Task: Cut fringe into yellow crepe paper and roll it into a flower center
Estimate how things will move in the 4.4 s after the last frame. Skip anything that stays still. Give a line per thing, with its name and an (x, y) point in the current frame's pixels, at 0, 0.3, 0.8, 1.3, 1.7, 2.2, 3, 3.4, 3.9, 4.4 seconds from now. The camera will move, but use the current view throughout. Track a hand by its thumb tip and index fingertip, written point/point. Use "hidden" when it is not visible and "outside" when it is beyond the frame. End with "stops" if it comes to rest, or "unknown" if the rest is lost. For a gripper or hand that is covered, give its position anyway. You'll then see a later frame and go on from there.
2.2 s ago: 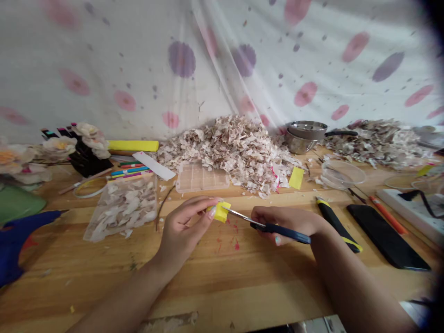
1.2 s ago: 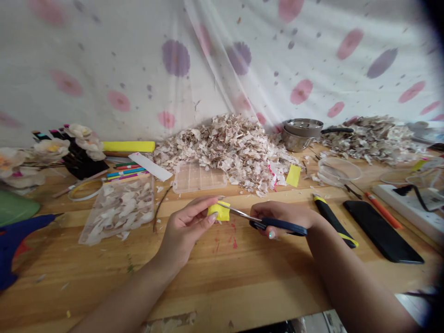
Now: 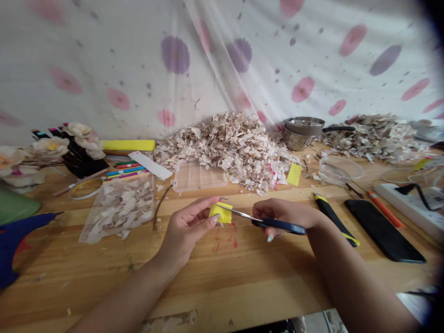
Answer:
fringed yellow crepe paper strip: (221, 213) (221, 213) (220, 212) (213, 202) (211, 195) (209, 194) (227, 215) (226, 217) (229, 222) (227, 217)
dark blue-handled scissors: (262, 221) (262, 221) (262, 220) (261, 209) (252, 208) (244, 212) (243, 217) stops
left hand: (219, 218)/(219, 200) (219, 217)/(219, 199) (219, 216)/(218, 197) (212, 207)/(208, 191) (209, 203)/(204, 186) (202, 196)/(201, 193) (230, 221)/(228, 208) (226, 223)/(229, 208) (230, 220)/(228, 215) (226, 214)/(225, 210)
right hand: (263, 241)/(262, 228) (263, 241)/(263, 227) (262, 239)/(263, 226) (258, 228)/(261, 208) (252, 218)/(258, 208) (252, 216)/(250, 211) (234, 213)/(233, 216) (231, 214)/(233, 219) (232, 218)/(231, 217) (227, 226)/(230, 219)

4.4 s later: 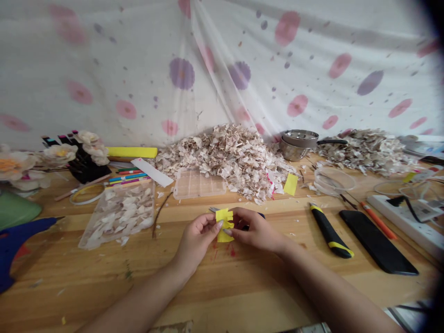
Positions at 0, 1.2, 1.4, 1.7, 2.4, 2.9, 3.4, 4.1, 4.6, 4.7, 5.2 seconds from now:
fringed yellow crepe paper strip: (225, 225) (218, 212) (217, 212) (209, 207) (189, 199) (207, 215) (208, 213) (211, 223) stops
dark blue-handled scissors: (243, 225) (242, 223) (240, 221) (246, 221) (237, 221) (247, 223) (243, 223) (250, 231) stops
left hand: (224, 222)/(223, 218) (217, 221)/(217, 209) (217, 221)/(215, 205) (211, 213)/(207, 199) (187, 209)/(193, 192) (202, 226)/(212, 208) (201, 224)/(216, 206) (207, 230)/(213, 207) (211, 231)/(215, 209) stops
right hand: (225, 234)/(228, 227) (245, 219)/(246, 218) (249, 231)/(248, 220) (258, 232)/(262, 229) (240, 252)/(241, 226) (250, 242)/(252, 233) (242, 246)/(247, 230) (259, 251)/(249, 245) stops

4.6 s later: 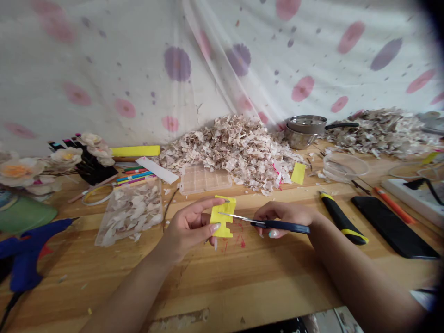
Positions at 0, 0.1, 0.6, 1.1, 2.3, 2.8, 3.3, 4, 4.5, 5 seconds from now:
fringed yellow crepe paper strip: (223, 216) (223, 217) (222, 216) (221, 216) (221, 217) (221, 217) (221, 216) (217, 210) (213, 200) (220, 201)
dark blue-handled scissors: (262, 223) (262, 222) (261, 223) (261, 223) (262, 222) (263, 222) (265, 222) (263, 218) (248, 209) (245, 213)
left hand: (220, 224)/(223, 202) (220, 224)/(223, 202) (220, 224)/(223, 202) (218, 226)/(222, 202) (219, 226)/(222, 202) (219, 225)/(223, 202) (220, 224)/(224, 201) (215, 217)/(217, 196) (213, 212)/(211, 187) (218, 214)/(216, 189)
right hand: (269, 243)/(261, 237) (269, 242)/(262, 236) (268, 239)/(262, 237) (269, 243)/(263, 237) (273, 243)/(264, 236) (274, 245)/(265, 237) (274, 242)/(267, 237) (271, 237)/(267, 231) (252, 212)/(254, 211) (242, 223)/(236, 206)

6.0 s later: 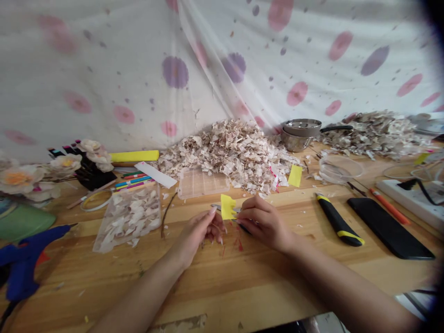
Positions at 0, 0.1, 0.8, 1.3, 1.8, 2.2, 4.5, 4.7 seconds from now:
fringed yellow crepe paper strip: (228, 207) (224, 214) (232, 219) (229, 220) (231, 222) (227, 213) (238, 202) (239, 201)
left hand: (217, 209)/(222, 220) (216, 210)/(223, 223) (225, 235)/(230, 233) (228, 238)/(234, 235) (228, 240)/(233, 239) (214, 215)/(215, 230) unknown
right hand: (241, 221)/(237, 221) (240, 224)/(236, 224) (237, 233)/(237, 227) (237, 229)/(236, 232) (238, 229)/(239, 234) (244, 210)/(248, 218) (248, 203)/(254, 212) (248, 203)/(253, 211)

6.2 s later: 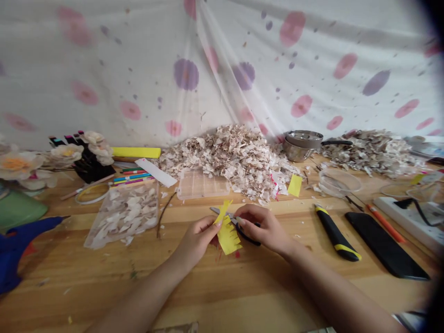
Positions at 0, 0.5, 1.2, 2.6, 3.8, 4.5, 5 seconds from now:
fringed yellow crepe paper strip: (227, 231) (225, 230) (225, 226) (212, 205) (194, 205) (203, 211) (204, 209)
left hand: (227, 222)/(225, 232) (227, 224)/(226, 239) (224, 223)/(217, 239) (206, 211)/(207, 218) (187, 203)/(186, 206) (197, 207)/(196, 210) (195, 207)/(198, 211)
right hand: (238, 220)/(235, 221) (230, 231)/(233, 235) (233, 223)/(233, 231) (247, 229)/(249, 223) (258, 249)/(232, 237) (257, 256)/(234, 243) (253, 252)/(234, 244)

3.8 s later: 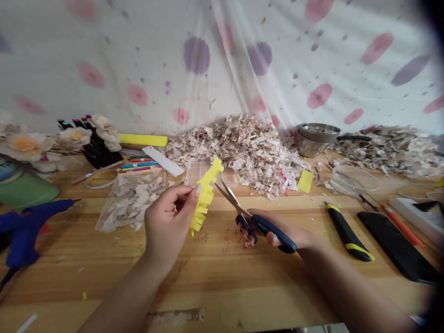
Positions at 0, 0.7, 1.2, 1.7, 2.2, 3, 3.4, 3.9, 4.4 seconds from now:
fringed yellow crepe paper strip: (205, 195) (214, 202) stops
dark blue-handled scissors: (248, 217) (251, 225) (250, 225) (250, 225) (251, 225) stops
left hand: (198, 192)/(197, 195) (208, 197)/(206, 200) (206, 196)/(208, 201) (206, 195)/(206, 204) stops
right hand: (273, 243)/(242, 229) (272, 251)/(244, 236) (267, 247)/(245, 236) (266, 249)/(245, 239) (265, 249)/(248, 239) (266, 248)/(251, 239) (266, 247)/(252, 240) (264, 247)/(260, 244) (264, 248)/(263, 244)

